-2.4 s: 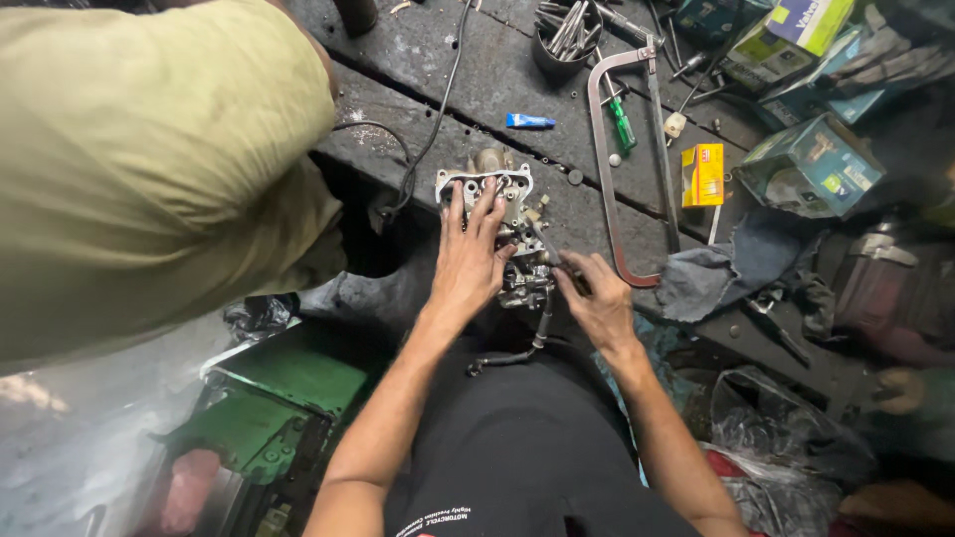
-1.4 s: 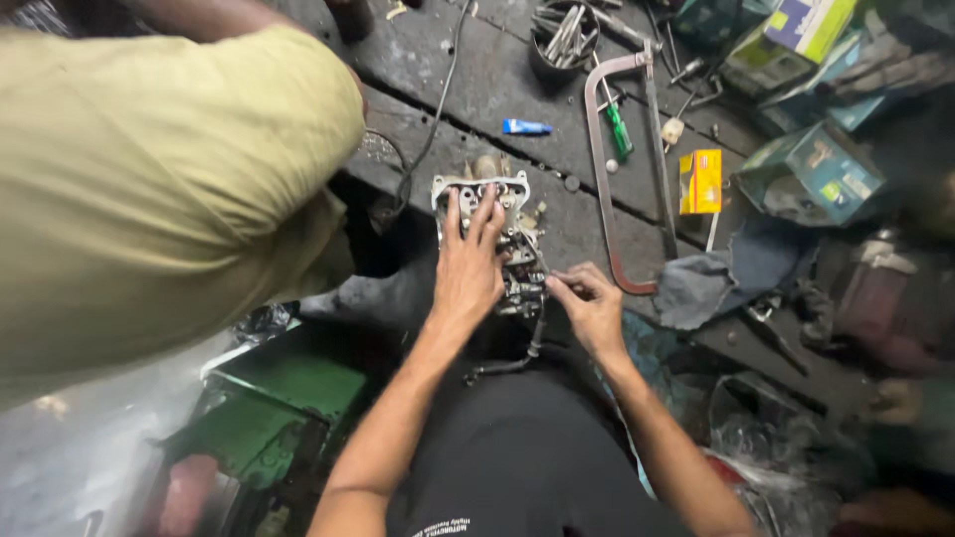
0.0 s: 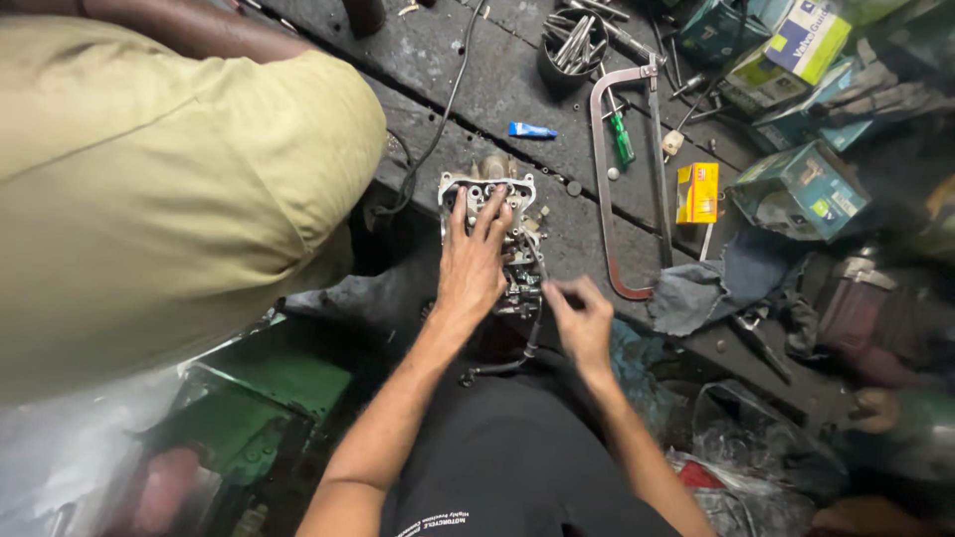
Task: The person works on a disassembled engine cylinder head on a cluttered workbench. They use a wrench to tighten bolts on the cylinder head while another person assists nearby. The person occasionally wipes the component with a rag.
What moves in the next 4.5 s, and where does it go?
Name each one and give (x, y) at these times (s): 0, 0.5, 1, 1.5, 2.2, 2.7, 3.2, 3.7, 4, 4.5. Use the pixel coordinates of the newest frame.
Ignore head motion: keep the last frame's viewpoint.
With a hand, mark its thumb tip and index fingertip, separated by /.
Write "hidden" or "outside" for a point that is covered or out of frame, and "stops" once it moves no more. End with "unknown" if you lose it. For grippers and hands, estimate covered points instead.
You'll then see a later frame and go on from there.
small thin metal wrench: (542, 268) (534, 244) (544, 270) (535, 246) (537, 266) (540, 266) (538, 251) (541, 247) (539, 235) (550, 262)
metal engine cylinder head: (494, 233) (492, 227) (494, 238) (490, 231) (489, 237) (492, 238) (498, 233) (511, 229) stops

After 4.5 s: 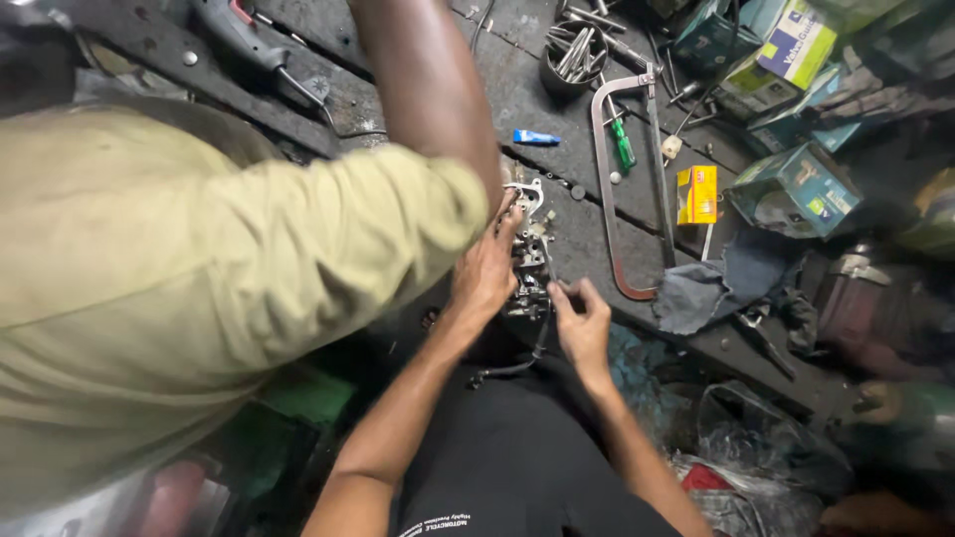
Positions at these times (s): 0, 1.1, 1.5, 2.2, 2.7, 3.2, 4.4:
small thin metal wrench: (551, 268) (548, 276) (546, 256) (537, 242) (545, 264) (538, 238) (543, 266)
metal engine cylinder head: (518, 236) (502, 237) (502, 232) (499, 227) (500, 239) (496, 226) (496, 238)

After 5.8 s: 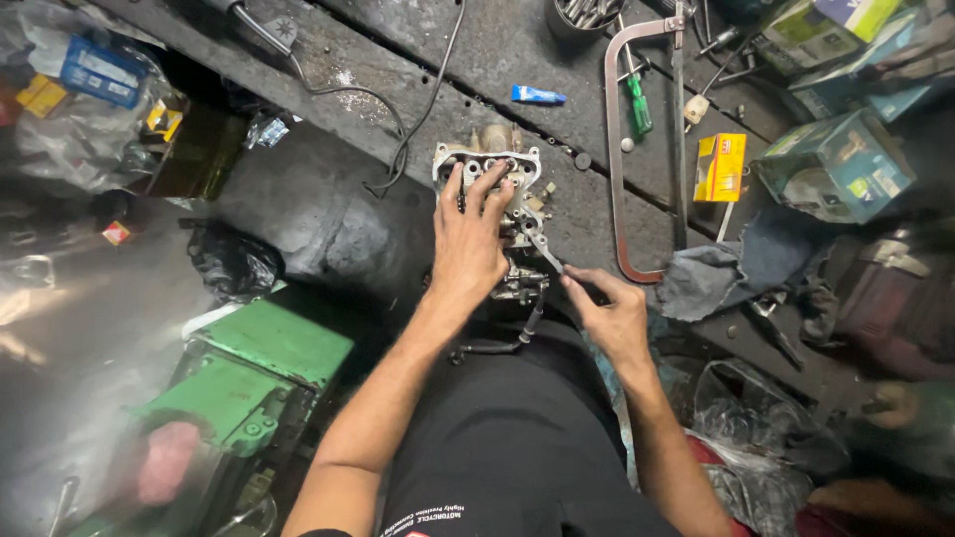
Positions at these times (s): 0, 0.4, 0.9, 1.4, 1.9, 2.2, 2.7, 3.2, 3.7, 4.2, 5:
small thin metal wrench: (551, 260) (553, 257) (636, 238) (565, 253) (563, 251) (574, 258) (609, 233) (555, 217) (554, 216) (557, 217) (547, 205)
metal engine cylinder head: (494, 212) (496, 210) (507, 206) (511, 206) (510, 200) (508, 202) (516, 203) (504, 205) stops
left hand: (491, 242)/(508, 185) (496, 241)/(511, 185) (555, 251)/(534, 177) (566, 258)/(561, 189) (564, 253)/(557, 200) (571, 249)/(554, 199) (585, 247)/(560, 163) (549, 280)/(520, 171) stops
right hand: (570, 279)/(572, 266) (568, 279)/(572, 270) (631, 272)/(638, 254) (578, 279)/(584, 267) (571, 277)/(578, 266) (577, 274)/(583, 263) (603, 263)/(614, 248) (567, 241)/(572, 225) stops

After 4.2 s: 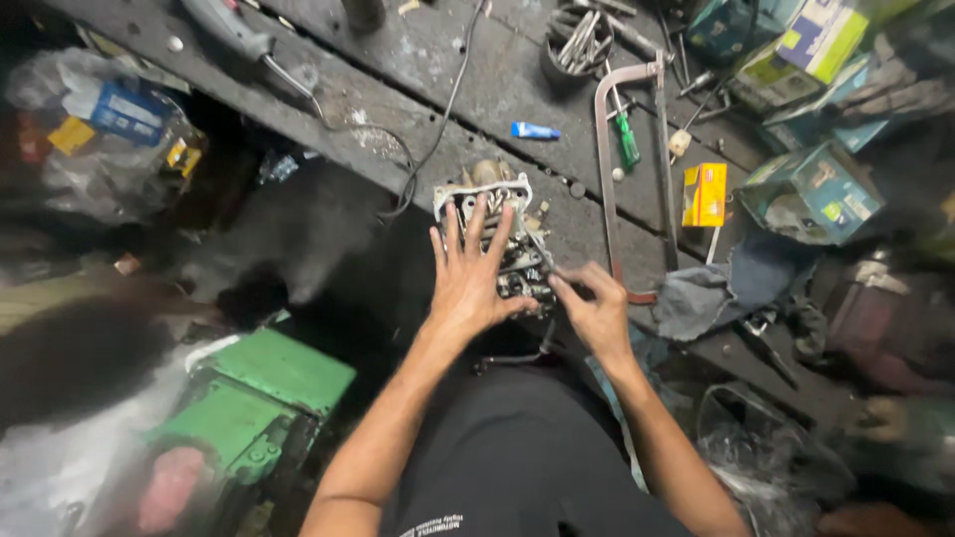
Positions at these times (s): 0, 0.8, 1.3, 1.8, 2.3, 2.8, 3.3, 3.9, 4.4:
small thin metal wrench: (543, 254) (533, 242) (563, 232) (628, 208) hidden hidden hidden (393, 445) (411, 507)
left hand: (533, 314)/(508, 209) (532, 312)/(508, 210) (532, 312)/(509, 209) (534, 308)/(470, 225) (526, 307)/(463, 229) (517, 284)/(452, 247) (422, 393)/(373, 399) (398, 439)/(360, 455) (399, 493)/(385, 499)
right hand: (550, 274)/(554, 264) (550, 273)/(554, 264) (579, 252)/(585, 247) (642, 232)/(645, 220) (564, 276)/(558, 256) (557, 207)/(556, 190) (479, 306)/(469, 301) (406, 437)/(379, 439) (433, 493)/(414, 499)

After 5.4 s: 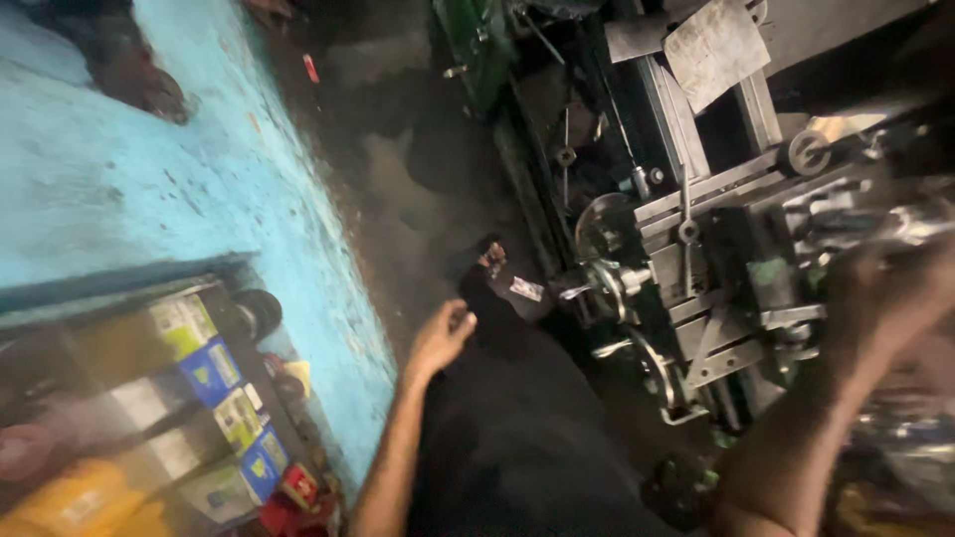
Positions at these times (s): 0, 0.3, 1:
small thin metal wrench: (780, 289) (861, 238) hidden
left hand: (471, 319)/(461, 306) (474, 294)/(462, 277) (471, 276)/(458, 261)
right hand: (888, 240)/(897, 227) (868, 257)/(883, 254) (927, 428)/(943, 453)

